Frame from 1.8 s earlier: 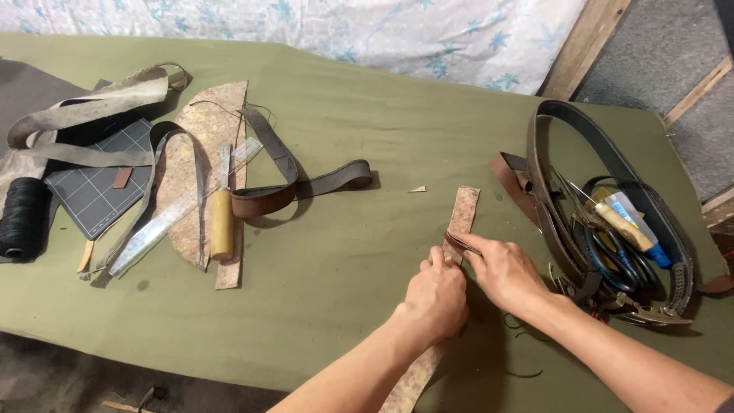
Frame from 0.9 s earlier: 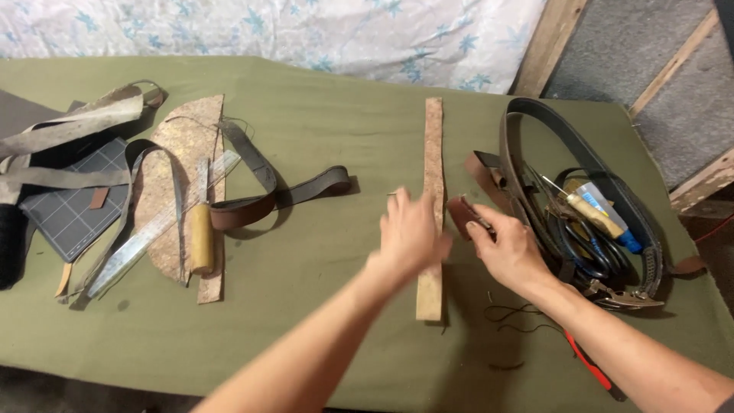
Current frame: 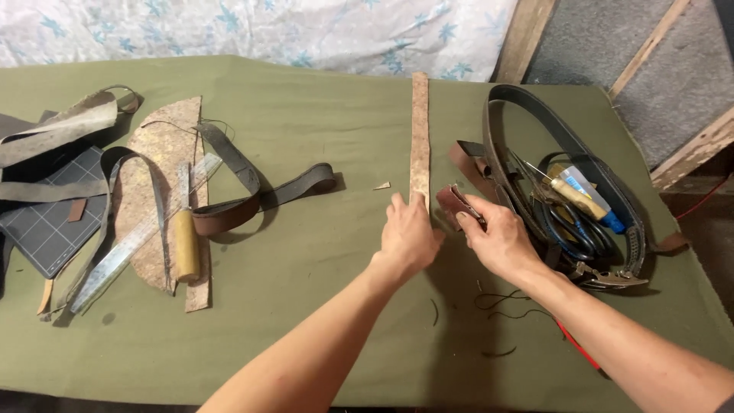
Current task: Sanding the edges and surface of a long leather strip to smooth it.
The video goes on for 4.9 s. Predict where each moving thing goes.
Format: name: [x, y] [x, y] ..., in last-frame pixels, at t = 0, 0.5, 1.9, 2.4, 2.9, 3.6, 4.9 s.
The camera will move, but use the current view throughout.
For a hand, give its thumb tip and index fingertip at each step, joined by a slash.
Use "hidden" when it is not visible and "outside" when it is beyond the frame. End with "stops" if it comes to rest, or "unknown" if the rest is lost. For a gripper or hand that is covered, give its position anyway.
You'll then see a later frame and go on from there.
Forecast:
folded reddish-brown sandpaper: [454, 204] [429, 221] [407, 249] [409, 242] [404, 217] [408, 234] [406, 245]
left hand: [440, 233]/[420, 208] [436, 331]/[429, 305] [418, 304]/[417, 281] [420, 306]/[419, 283] [421, 304]/[419, 287] [424, 295]/[418, 275] [424, 298]/[419, 268]
right hand: [461, 216]/[464, 193] [436, 229]/[440, 210] [424, 259]/[404, 242] [426, 252]/[413, 234] [418, 221]/[402, 207] [424, 238]/[407, 222] [428, 251]/[411, 235]

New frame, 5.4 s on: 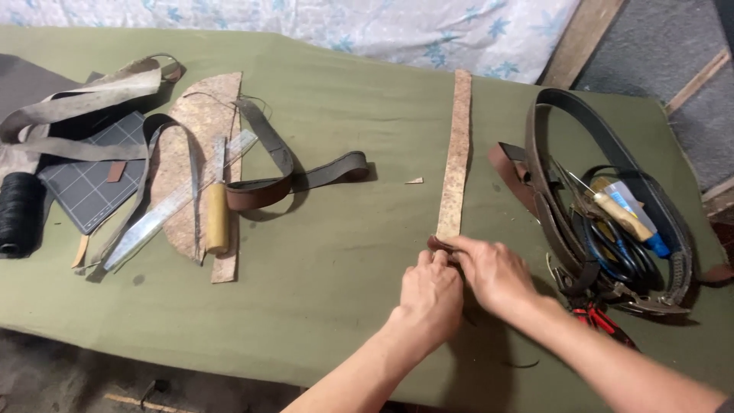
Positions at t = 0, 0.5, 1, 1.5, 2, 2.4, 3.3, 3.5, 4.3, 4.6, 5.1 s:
long mottled tan leather strip: [456, 166] [461, 167] [459, 179] [460, 180] [459, 180] [461, 180] [460, 180] [461, 183] [471, 190] stops
folded reddish-brown sandpaper: [442, 244] [470, 220] [441, 250] [447, 244] [449, 234] [445, 216] [449, 245] [451, 245] [454, 238] [463, 203] [458, 214]
left hand: [451, 298]/[444, 275] [461, 260]/[443, 237] [445, 295]/[445, 273] [453, 287]/[450, 283] [451, 290]/[450, 287] [452, 293]/[452, 295] [451, 306]/[453, 269] [450, 280]/[451, 265] [451, 297]/[456, 279] [449, 299]/[455, 283] [453, 294]/[456, 283]
right hand: [459, 253]/[442, 244] [485, 225]/[472, 212] [456, 259]/[433, 245] [466, 254]/[446, 232] [465, 242]/[448, 221] [461, 216]/[443, 208] [469, 256]/[444, 237] [470, 256]/[446, 238] [472, 246]/[455, 232] [478, 207]/[470, 193] [474, 215]/[462, 202]

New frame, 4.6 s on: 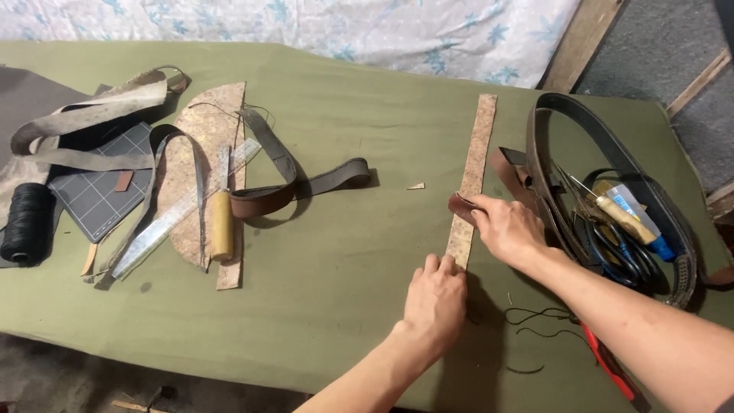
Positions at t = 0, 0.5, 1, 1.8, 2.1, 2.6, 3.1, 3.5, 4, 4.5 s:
long mottled tan leather strip: [470, 193] [469, 194] [469, 193] [471, 203] [458, 226] stops
folded reddish-brown sandpaper: [462, 208] [457, 219] [455, 236] [470, 226] [461, 233] [455, 220] [453, 247] [446, 252] [447, 236] [453, 221]
left hand: [450, 304]/[456, 287] [454, 299]/[456, 288] [451, 299]/[455, 289] [454, 285]/[454, 257] [457, 318]/[450, 285] [453, 300]/[455, 288] [452, 309]/[455, 280] [457, 306]/[458, 284] [455, 312]/[446, 297] [453, 310]/[446, 297]
right hand: [477, 212]/[469, 198] [473, 220]/[461, 207] [472, 240]/[450, 222] [482, 236]/[474, 234] [472, 242]/[465, 233] [469, 230]/[459, 210] [470, 261]/[448, 239] [465, 269]/[439, 247] [470, 250]/[449, 237] [468, 232]/[452, 218]

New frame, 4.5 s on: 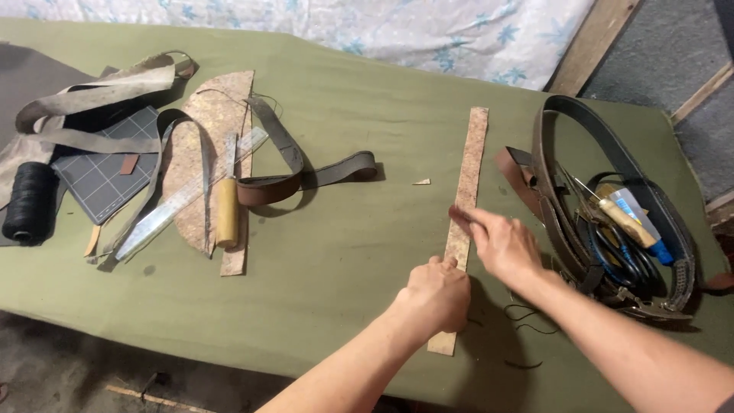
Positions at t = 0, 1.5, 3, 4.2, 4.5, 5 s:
long mottled tan leather strip: [461, 225] [458, 245] stops
folded reddish-brown sandpaper: [461, 217] [458, 247] [464, 231] [465, 250] [460, 254] [455, 220]
left hand: [457, 305]/[450, 291] [460, 297]/[455, 268] [454, 302]/[457, 286] [453, 301]/[459, 269] [447, 315]/[457, 295] [442, 311]/[450, 309]
right hand: [475, 228]/[459, 214] [480, 262]/[461, 248] [477, 247]/[471, 246] [475, 265]/[464, 252] [467, 272]/[462, 260] [461, 232]/[460, 221]

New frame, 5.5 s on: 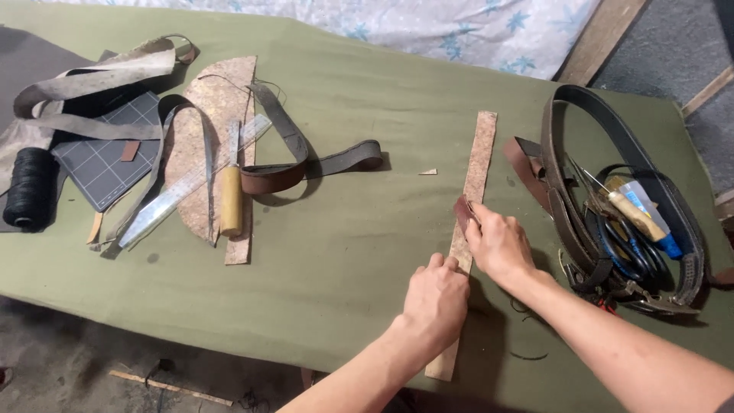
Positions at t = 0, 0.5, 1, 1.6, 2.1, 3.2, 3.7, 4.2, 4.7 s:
long mottled tan leather strip: [462, 235] [462, 235] [463, 235] [465, 237] [461, 249] [458, 256] stops
folded reddish-brown sandpaper: [464, 211] [472, 207] [474, 206] [482, 225] [494, 227] [471, 238] [464, 233] stops
left hand: [447, 305]/[456, 300] [445, 305]/[455, 299] [447, 305]/[456, 298] [474, 295]/[458, 281] [460, 297]/[466, 259] [453, 281]/[461, 268] [451, 299]/[462, 269] [451, 292]/[463, 264] [450, 300]/[464, 265]
right hand: [476, 223]/[470, 215] [484, 216]/[481, 213] [486, 215]/[477, 212] [495, 231]/[491, 215] [504, 235]/[496, 223] [486, 252]/[472, 233] [480, 246]/[462, 225] stops

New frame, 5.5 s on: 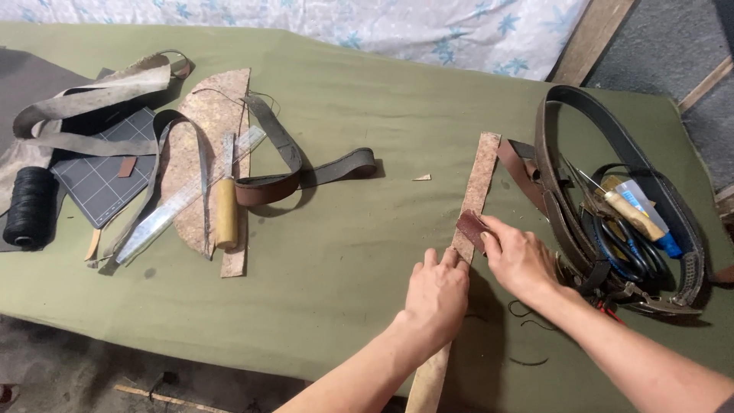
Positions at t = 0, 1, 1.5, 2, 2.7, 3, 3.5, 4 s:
folded reddish-brown sandpaper: [471, 228] [471, 207] [478, 204] [484, 203] [467, 223] [482, 204] [473, 219] [477, 233]
left hand: [447, 302]/[458, 278] [450, 296]/[459, 281] [448, 289]/[457, 284] [449, 297]/[458, 283] [449, 293]/[458, 282] [450, 289]/[459, 284] [450, 288]/[460, 280] [452, 298]/[460, 277]
right hand: [486, 235]/[481, 216] [484, 218]/[480, 198] [492, 218]/[488, 198] [494, 215]/[490, 191] [481, 239]/[469, 211] [495, 219]/[490, 195] [486, 235]/[474, 207] [487, 246]/[480, 223]

